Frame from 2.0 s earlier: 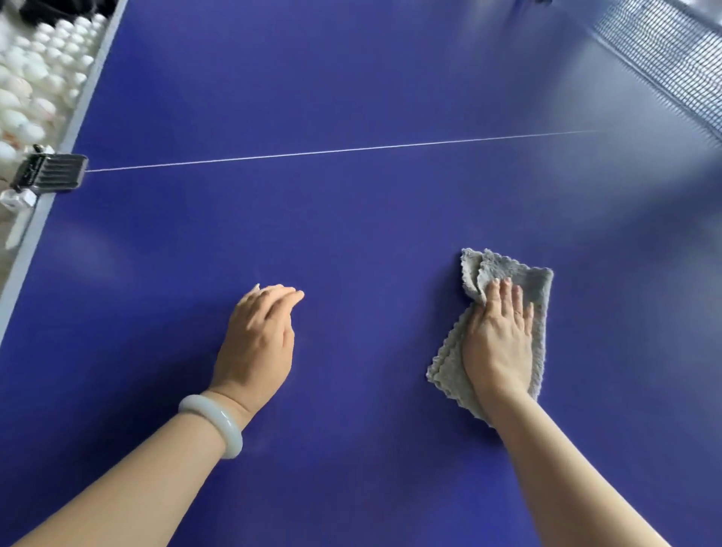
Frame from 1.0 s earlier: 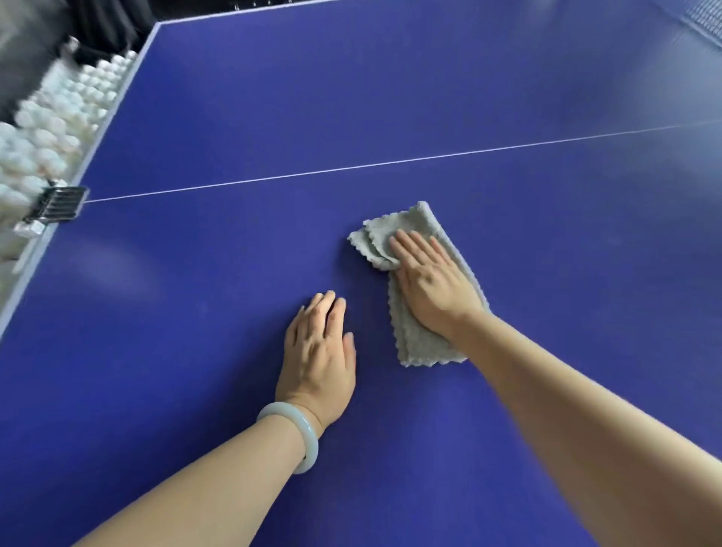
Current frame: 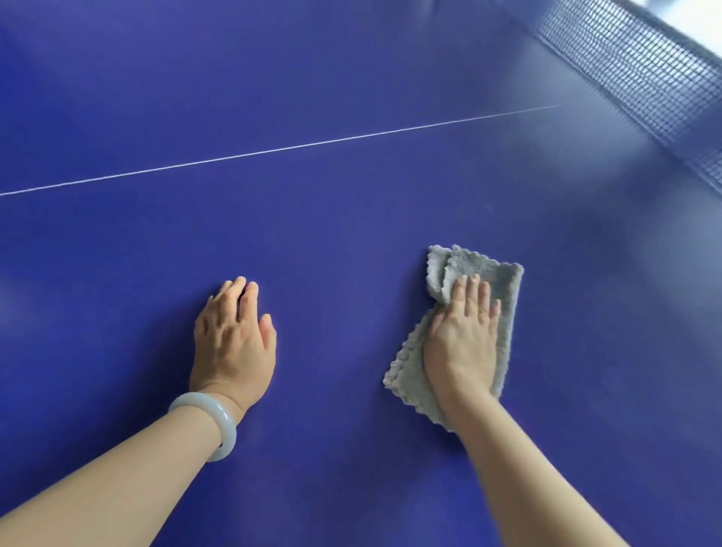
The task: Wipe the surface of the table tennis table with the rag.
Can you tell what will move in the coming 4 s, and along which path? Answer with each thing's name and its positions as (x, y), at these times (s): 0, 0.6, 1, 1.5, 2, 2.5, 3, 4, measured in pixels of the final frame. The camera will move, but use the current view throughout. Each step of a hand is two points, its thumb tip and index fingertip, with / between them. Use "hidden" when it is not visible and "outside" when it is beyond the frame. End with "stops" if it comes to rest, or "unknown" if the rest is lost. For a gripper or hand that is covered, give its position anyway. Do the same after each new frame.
grey rag: (459, 334) (583, 351) (525, 387) (506, 352) (617, 412) (505, 235) (541, 236) (502, 193)
left hand: (262, 321)/(248, 290) (397, 319)/(395, 281) (417, 309)/(409, 279) (409, 315)/(405, 281) (414, 313)/(406, 280) (417, 304)/(395, 277) (442, 212)/(425, 184) (435, 219)/(419, 197)
right hand: (455, 311)/(473, 275) (580, 317)/(599, 289) (508, 357)/(504, 315) (504, 330)/(508, 289) (612, 382)/(626, 346) (490, 210)/(490, 186) (520, 212)/(509, 189) (483, 173)/(479, 147)

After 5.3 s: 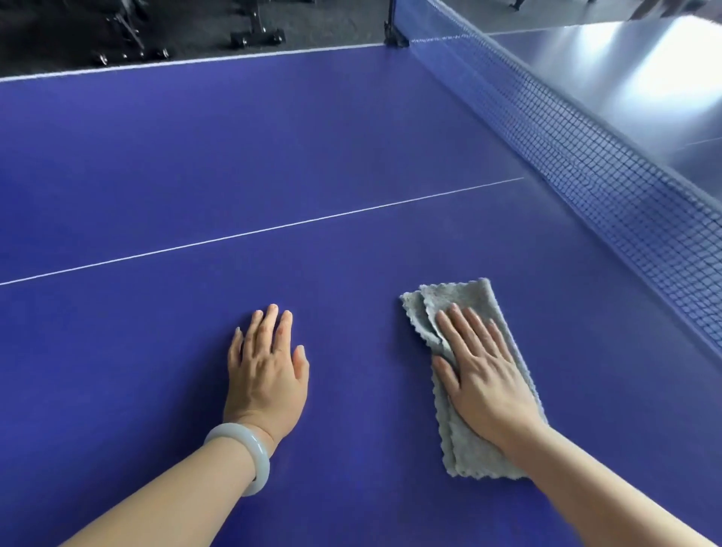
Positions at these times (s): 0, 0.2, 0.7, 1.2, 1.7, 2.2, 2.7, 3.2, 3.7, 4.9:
grey rag: (476, 379) (576, 382) (563, 382) (492, 233) (571, 270) (631, 411) (689, 526) outside outside outside
left hand: (297, 349)/(285, 315) (291, 350)/(282, 321) (443, 327)/(436, 294) (445, 335)/(436, 309) (445, 331)/(438, 301) (510, 380)/(499, 351) (620, 490)/(599, 426) (606, 476)/(604, 423) (603, 474)/(606, 421) outside
right hand: (442, 351)/(447, 309) (544, 345)/(559, 309) (533, 353)/(526, 312) (461, 221)/(469, 196) (544, 242)/(571, 227) (600, 370)/(625, 338) (658, 475)/(681, 430) outside outside outside

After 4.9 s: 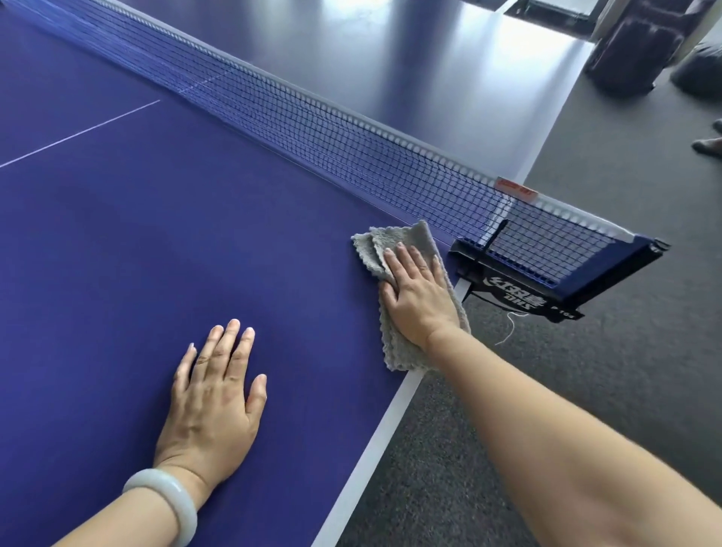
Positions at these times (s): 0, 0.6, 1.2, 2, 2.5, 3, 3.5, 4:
grey rag: (412, 293) (385, 340) (330, 421) (285, 456) (209, 531) (180, 536) outside outside
left hand: (261, 377)/(245, 339) (258, 374)/(245, 330) (140, 483)/(133, 437) outside/(24, 533) outside/(17, 536) unknown
right hand: (385, 280)/(392, 246) (349, 320)/(371, 282) (282, 415)/(291, 353) (242, 444)/(254, 384) (154, 523)/(153, 451) (135, 527)/(151, 455) outside unknown

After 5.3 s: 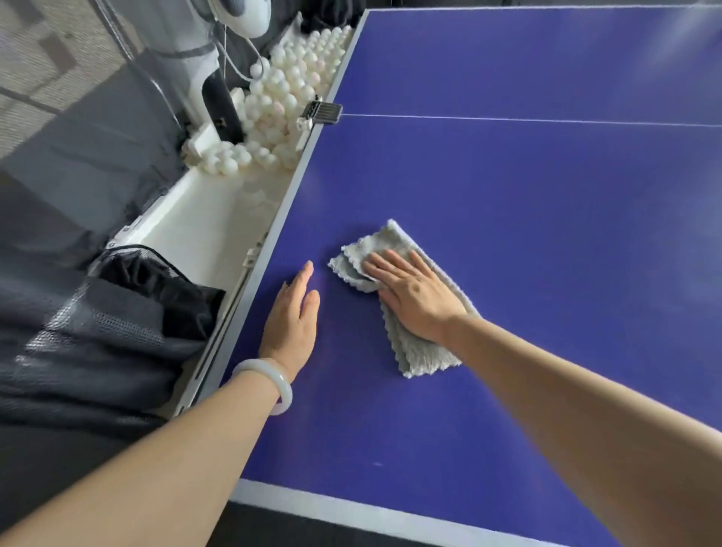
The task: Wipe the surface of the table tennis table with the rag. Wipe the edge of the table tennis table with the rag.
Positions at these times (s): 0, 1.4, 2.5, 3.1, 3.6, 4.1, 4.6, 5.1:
grey rag: (406, 298) hidden hidden hidden hidden outside outside outside

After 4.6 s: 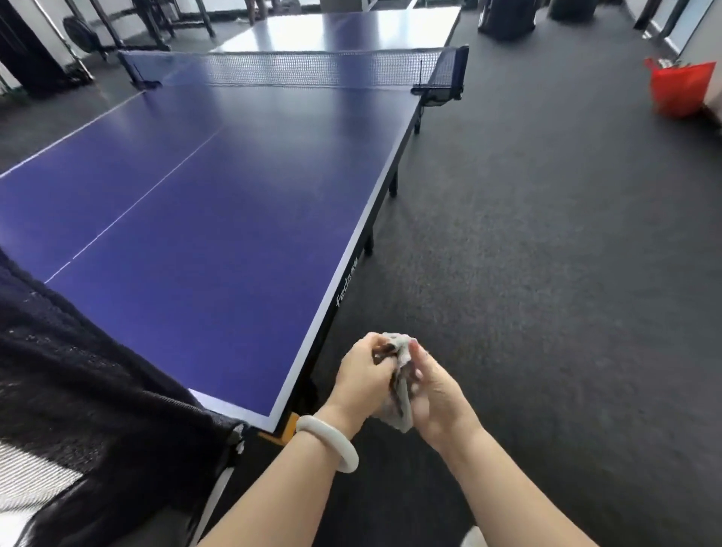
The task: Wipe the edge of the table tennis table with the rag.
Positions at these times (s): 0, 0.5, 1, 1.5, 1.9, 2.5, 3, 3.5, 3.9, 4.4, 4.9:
grey rag: (396, 381) (327, 380) (284, 396) (302, 357) (315, 320) (317, 316) (329, 296) (339, 277) (356, 233) stops
left hand: (393, 359)/(406, 355) (278, 337)/(282, 323) (288, 330)/(297, 312) (289, 331)/(297, 312) (294, 330)/(298, 313) (325, 258)/(329, 243) (325, 259)/(328, 243) (328, 258)/(330, 243) (326, 259)/(329, 244) (327, 261)/(328, 248) (354, 194)/(355, 184)
right hand: (405, 344)/(383, 351) (323, 369)/(314, 362) (283, 388)/(313, 375) (305, 350)/(331, 347) (319, 307)/(343, 311) (323, 302)/(347, 305) (337, 287)/(354, 291) (346, 264)/(358, 274) (360, 222)/(369, 234) (359, 225)/(364, 235) (362, 223)/(363, 233)

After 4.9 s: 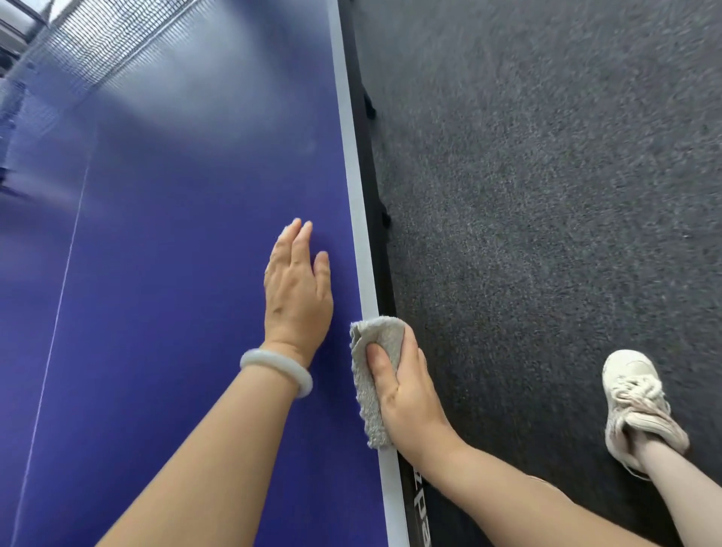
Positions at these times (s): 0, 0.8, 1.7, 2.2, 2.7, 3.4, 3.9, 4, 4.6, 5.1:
grey rag: (377, 372) (366, 283) (354, 162) (351, 176) (345, 111) (352, 123) (346, 69) (347, 74) (340, 54) (332, 18)
left hand: (318, 255)/(306, 226) (323, 234)/(315, 207) (327, 233)/(318, 207) (316, 118)/(299, 100) (316, 121)/(300, 103) (318, 127)/(301, 111) (321, 131)/(303, 112) (320, 132)/(303, 118) (304, 22)/(293, 5) (304, 6)/(294, 2)
right hand: (374, 345)/(382, 321) (364, 248)/(379, 245) (347, 138)/(363, 160) (347, 147)/(366, 157) (343, 85)/(362, 102) (343, 101)/(354, 114) (331, 41)/(344, 80) (332, 48)/(347, 82) (332, 22)/(349, 44) outside/(347, 4)

